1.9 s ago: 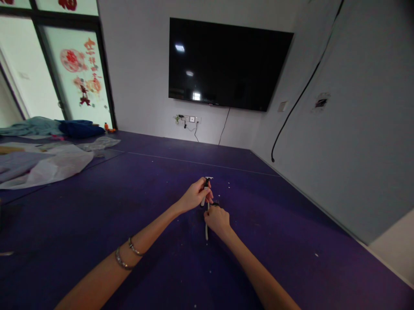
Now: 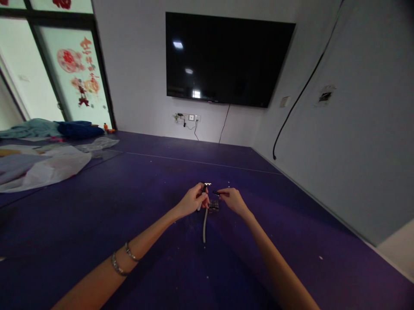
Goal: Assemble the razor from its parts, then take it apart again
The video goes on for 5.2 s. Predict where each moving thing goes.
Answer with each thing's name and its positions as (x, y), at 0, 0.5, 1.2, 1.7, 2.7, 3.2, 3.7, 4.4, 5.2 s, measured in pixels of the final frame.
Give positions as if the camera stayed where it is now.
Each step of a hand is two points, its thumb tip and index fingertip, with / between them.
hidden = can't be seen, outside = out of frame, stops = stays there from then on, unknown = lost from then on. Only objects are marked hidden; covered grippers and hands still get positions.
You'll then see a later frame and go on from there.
black and grey razor handle: (202, 196) (202, 195) (211, 198) (211, 199) (212, 200) (205, 191) (203, 190) (199, 215) (199, 216)
dark razor blade cartridge: (216, 193) (216, 185) (214, 185) (214, 186) (214, 186) (207, 172) (208, 170) (202, 202) (200, 201)
left hand: (209, 194)/(207, 193) (207, 192)/(210, 190) (216, 204)/(213, 199) (216, 204)/(213, 199) (217, 204)/(211, 200) (207, 183)/(210, 181) (206, 182)/(210, 181) (183, 175)/(183, 177) (189, 186)/(191, 188)
right hand: (223, 195)/(216, 193) (222, 189)/(218, 186) (221, 188)/(214, 185) (220, 189)/(214, 187) (220, 190)/(215, 186) (210, 196)/(206, 199) (203, 195)/(204, 203) (199, 213)/(205, 212) (228, 206)/(230, 211)

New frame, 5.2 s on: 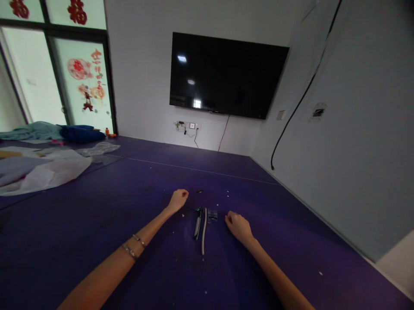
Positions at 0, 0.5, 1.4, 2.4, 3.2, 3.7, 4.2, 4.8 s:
dark razor blade cartridge: (200, 191) (199, 191) (209, 188) (216, 201) (215, 206) (214, 209) stops
left hand: (189, 194)/(190, 196) (199, 193)/(197, 192) (205, 190)/(207, 190) (213, 202)/(215, 202) (211, 213)/(214, 202) (211, 219)/(215, 208) stops
right hand: (227, 216)/(229, 221) (227, 217)/(229, 222) (228, 217)/(229, 222) (221, 201)/(219, 201) (220, 207)/(218, 205) (218, 213)/(214, 211) (218, 214)/(214, 214) (223, 208)/(222, 209)

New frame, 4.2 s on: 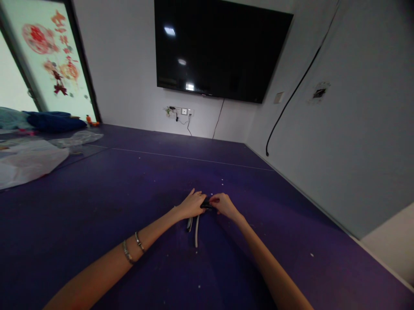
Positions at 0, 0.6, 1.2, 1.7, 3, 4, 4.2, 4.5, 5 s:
black and grey razor handle: (190, 222) (190, 222) (191, 218) (191, 214) (261, 211) (277, 220) (278, 224) (287, 232) (287, 232)
curved white razor handle: (197, 226) (197, 226) (197, 226) (197, 226) (198, 224) (197, 218) (198, 213) (214, 213) (231, 214)
dark razor blade cartridge: hidden hidden (194, 201) (192, 199) (251, 190) (263, 205) stops
left hand: (205, 210)/(208, 201) (206, 210)/(209, 198) (195, 212)/(190, 213) (194, 218)/(189, 221) (209, 215)/(201, 217) (198, 216)/(193, 220) (198, 213)/(193, 217) (213, 213)/(207, 217) (230, 218)/(221, 219)
right hand: (211, 203)/(208, 204) (217, 197)/(215, 199) (217, 198)/(215, 199) (217, 199)/(216, 200) (252, 202)/(250, 202) (270, 214)/(268, 216) (264, 211)/(263, 211) (227, 203)/(227, 199) (229, 201)/(228, 202)

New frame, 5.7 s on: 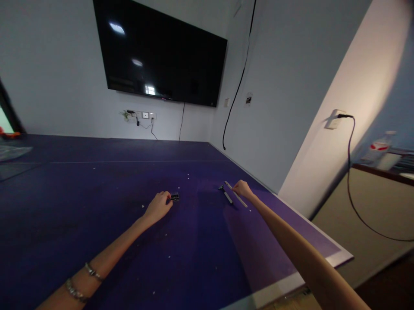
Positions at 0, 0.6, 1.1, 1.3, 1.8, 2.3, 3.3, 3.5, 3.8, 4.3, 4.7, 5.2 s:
bunch of razor blade cartridges: (175, 197) (174, 198) (175, 197) (186, 198) (201, 199) (241, 189) (236, 192) stops
left hand: (171, 200)/(171, 200) (174, 202)/(175, 194) (176, 201)/(177, 195) (187, 203)/(188, 194) (200, 204)/(199, 191) (175, 202)/(174, 195) (174, 204)/(174, 200) (172, 203)/(173, 199) (157, 201)/(159, 198) (125, 207)/(125, 201) stops
right hand: (233, 190)/(234, 192) (232, 193)/(233, 195) (227, 185)/(225, 187) (208, 199)/(203, 189) (203, 206)/(199, 196) (245, 194)/(239, 187) (242, 193)/(234, 186) (230, 189)/(224, 182) (206, 192)/(204, 185) (196, 201)/(196, 196) stops

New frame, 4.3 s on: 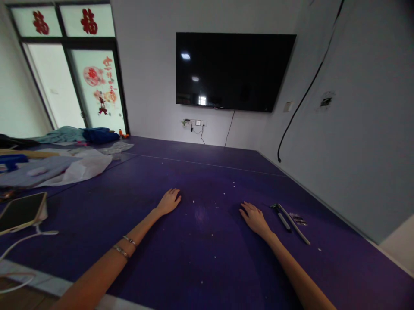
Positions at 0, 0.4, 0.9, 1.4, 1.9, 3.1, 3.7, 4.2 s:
black and grey razor handle: (283, 219) (283, 219) (283, 219) (283, 219) (282, 216) (256, 203) (235, 202) (211, 201)
dark razor blade cartridge: (274, 207) (274, 207) (274, 207) (274, 207) (274, 205) (248, 192) (229, 194) hidden
left hand: (180, 197)/(180, 192) (180, 198)/(179, 193) (179, 199)/(179, 193) (179, 198)/(179, 193) (178, 198)/(178, 192) (233, 202)/(233, 207) (235, 198)/(233, 207) (212, 195)/(209, 198)
right hand: (241, 211)/(240, 205) (242, 211)/(241, 205) (242, 211)/(241, 205) (248, 208)/(246, 201) (283, 217)/(282, 219) (260, 211)/(255, 208) (238, 214)/(232, 209) (271, 211)/(268, 206)

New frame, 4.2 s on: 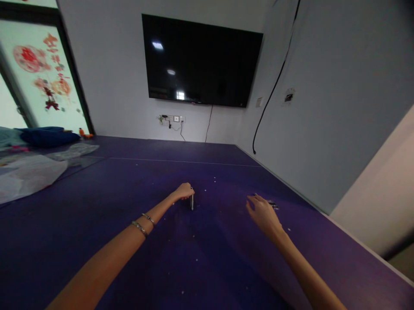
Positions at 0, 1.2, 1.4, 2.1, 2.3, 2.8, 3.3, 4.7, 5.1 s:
curved white razor handle: hidden (264, 205) (253, 205) (201, 200) stops
bunch of razor blade cartridges: (273, 205) (273, 205) (273, 205) (273, 205) (273, 205) (273, 205) (273, 205) (272, 203) (240, 195)
left hand: (194, 194)/(191, 198) (196, 200)/(188, 205) (195, 203)/(187, 207) (195, 203)/(191, 204) (195, 203)/(191, 204) (195, 203)/(191, 205) (196, 202)/(191, 205) (184, 191)/(183, 198) (184, 192)/(183, 198)
right hand: (249, 202)/(246, 198) (268, 213)/(271, 218) (254, 211)/(257, 217) (201, 205)/(203, 207) (200, 204)/(202, 206) (198, 203)/(202, 206) (207, 203)/(210, 204) (277, 209)/(268, 200) (243, 201)/(237, 190)

